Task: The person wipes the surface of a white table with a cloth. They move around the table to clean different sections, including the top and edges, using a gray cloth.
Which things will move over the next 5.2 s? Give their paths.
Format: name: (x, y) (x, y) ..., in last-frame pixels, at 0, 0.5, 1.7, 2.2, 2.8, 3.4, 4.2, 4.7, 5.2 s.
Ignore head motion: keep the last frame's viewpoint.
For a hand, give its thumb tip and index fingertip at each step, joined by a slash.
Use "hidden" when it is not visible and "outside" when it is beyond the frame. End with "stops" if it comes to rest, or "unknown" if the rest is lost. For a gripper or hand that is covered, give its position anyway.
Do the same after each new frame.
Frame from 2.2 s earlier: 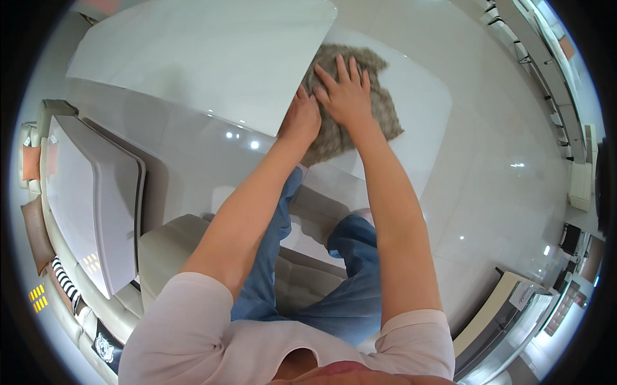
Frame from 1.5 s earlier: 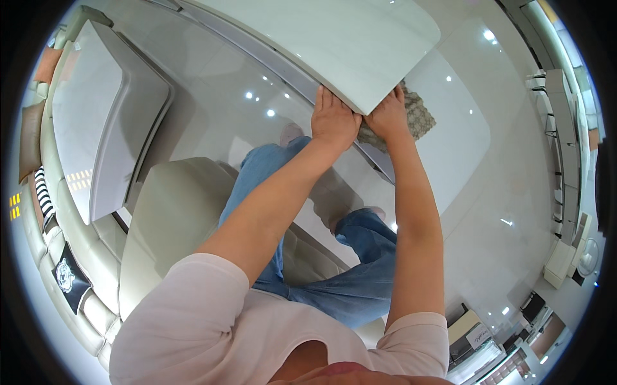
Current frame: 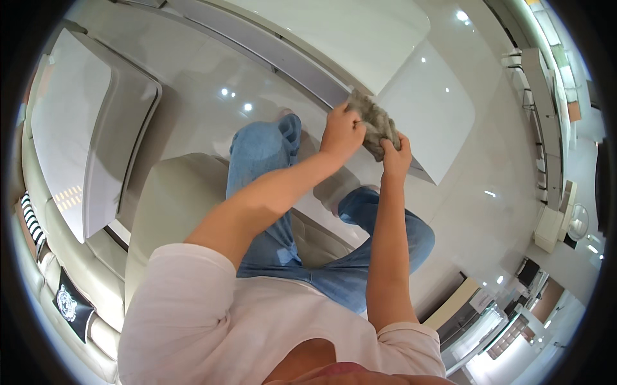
gray-brown cleaning cloth: (374, 123) (383, 179) (378, 166) (369, 132) (385, 149) (389, 126) (377, 114) (393, 127) (372, 118)
left hand: (358, 126)/(357, 127) (348, 176)/(352, 171) (339, 149)/(340, 138) (349, 115)/(346, 105) (357, 134)/(357, 124) (347, 128)/(334, 122) (353, 105)/(369, 101) (364, 112)/(382, 105) (332, 95)/(356, 84)
right hand: (385, 139)/(393, 132) (394, 192)/(405, 185) (395, 183)/(403, 179) (391, 147)/(393, 146) (401, 166)/(407, 164) (386, 144)/(403, 122) (376, 125)/(367, 104) (397, 142)/(384, 124) (375, 131)/(362, 114)

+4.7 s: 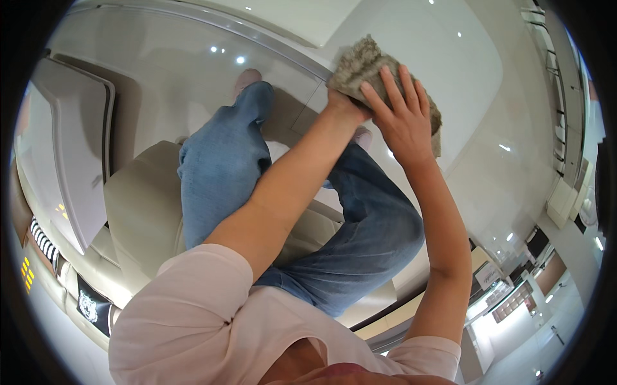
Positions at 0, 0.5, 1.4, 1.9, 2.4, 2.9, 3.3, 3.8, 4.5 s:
gray-brown cleaning cloth: (381, 85) (345, 75) (247, 13) outside (266, 11) outside (238, 2) outside outside
left hand: (339, 65)/(365, 54) (289, 47)/(324, 29) (241, 6)/(253, 0) (185, 4)/outside (225, 4)/(246, 4) outside outside outside (174, 10)/(190, 6)
right hand: (385, 108)/(363, 83) (349, 95)/(325, 73) (282, 30)/(256, 8) (252, 16)/outside (291, 46)/(287, 14) (252, 17)/outside (288, 34)/(259, 12) (275, 30)/(254, 10) (207, 62)/(220, 35)

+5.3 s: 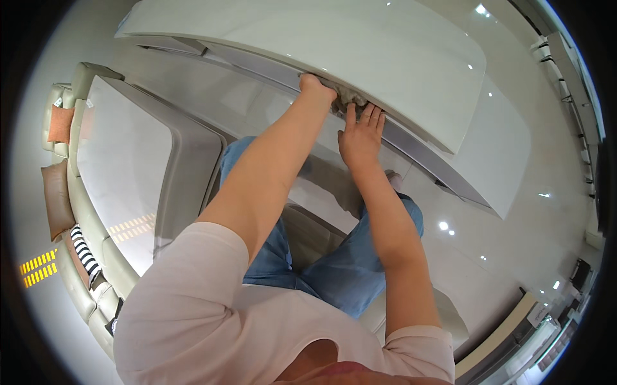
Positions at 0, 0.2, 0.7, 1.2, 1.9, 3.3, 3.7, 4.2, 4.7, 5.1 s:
gray-brown cleaning cloth: (343, 97) (333, 97) (337, 97) (307, 88) (286, 78) (329, 98) (300, 83) (350, 116) (337, 113) (321, 134)
left hand: (307, 67)/(321, 63) (300, 66)/(314, 60) (305, 77)/(312, 73) (293, 71)/(288, 69) (284, 63)/(299, 69) (324, 87)/(347, 85) (294, 72)/(312, 67) (341, 102)/(359, 102) (330, 97)/(346, 97) (301, 130)/(304, 111)
right hand: (344, 129)/(355, 103) (343, 130)/(352, 103) (340, 118)/(348, 105) (320, 101)/(333, 97) (311, 100)/(313, 75) (340, 123)/(334, 101) (315, 107)/(312, 85) (355, 145)/(357, 126) (365, 121)/(367, 124) (377, 145)/(373, 147)

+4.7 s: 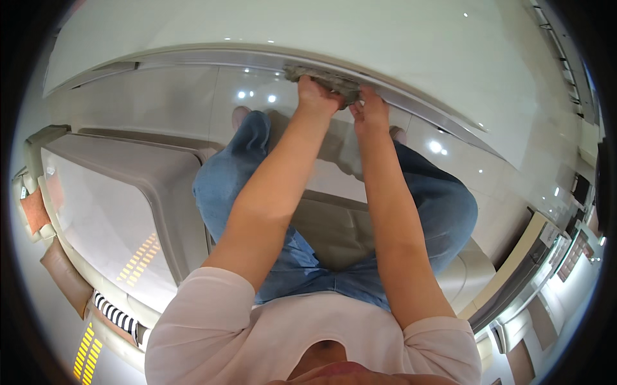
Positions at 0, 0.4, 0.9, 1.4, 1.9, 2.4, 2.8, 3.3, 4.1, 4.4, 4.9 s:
gray-brown cleaning cloth: (326, 82) (331, 131) (418, 213) (385, 212) (274, 248) (143, 141) (141, 123) (155, 132) (165, 50) (173, 40) (178, 27)
left hand: (313, 65)/(332, 60) (304, 134)/(298, 105) (364, 209)/(356, 174) (289, 229)/(295, 219) (171, 239)/(178, 235) (101, 128)/(113, 144) (117, 141)/(116, 147) (131, 147)/(142, 148) (160, 69)/(156, 61) (163, 62)/(162, 54) (171, 48)/(167, 41)
right hand: (363, 85)/(363, 87) (403, 130)/(397, 132) (502, 223)/(507, 199) (497, 208)/(486, 169) (466, 252)/(452, 215) (186, 136)/(194, 135) (167, 97)/(176, 102) (185, 99)/(186, 106) (163, 56)/(170, 43) (163, 48)/(171, 35) (174, 19)/(185, 7)

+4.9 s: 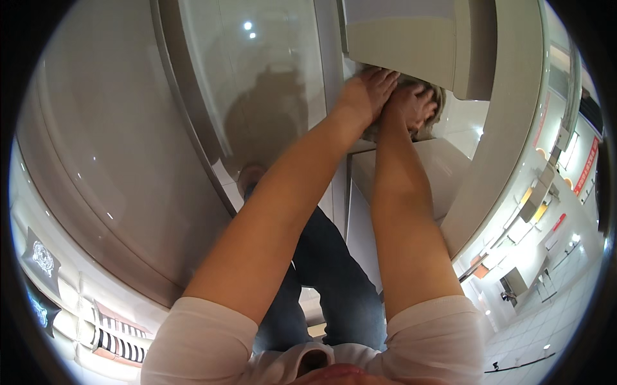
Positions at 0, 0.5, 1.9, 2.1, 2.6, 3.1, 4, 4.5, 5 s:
gray-brown cleaning cloth: (410, 102) (412, 102) (383, 99) (386, 99) (382, 91) (383, 102) (317, 160) (355, 285) (359, 234)
left hand: (383, 97)/(393, 79) (379, 102)/(389, 79) (363, 107)/(382, 87) (375, 91)/(395, 72) (371, 99)/(386, 74) (385, 126)/(390, 99) (313, 177)/(306, 155) (335, 287)/(343, 261) (191, 257)/(154, 151)
right hand: (423, 89)/(433, 95) (427, 73)/(436, 78) (386, 104)/(396, 101) (401, 90)/(410, 87) (381, 61)/(401, 65) (383, 90)/(405, 98) (332, 178)/(332, 143) (374, 309)/(352, 261) (455, 256)/(445, 249)

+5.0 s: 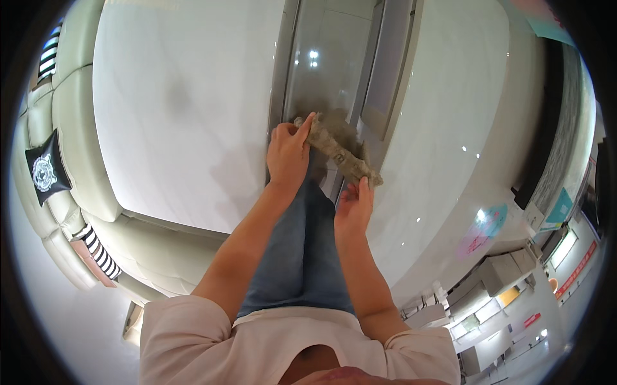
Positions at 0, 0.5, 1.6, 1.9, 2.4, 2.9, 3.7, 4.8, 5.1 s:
gray-brown cleaning cloth: (336, 152) (385, 94) (388, 42) (381, 69) (398, 9) outside outside outside outside
left hand: (301, 143)/(312, 121) (382, 85)/(393, 66) (394, 34)/(396, 38) (384, 52)/(391, 66) outside/(407, 6) outside outside outside outside
right hand: (366, 181)/(363, 179) (375, 134)/(372, 122) (383, 58)/(379, 52) (382, 88)/(378, 81) (392, 30)/(389, 23) (401, 8)/(394, 1) outside outside outside

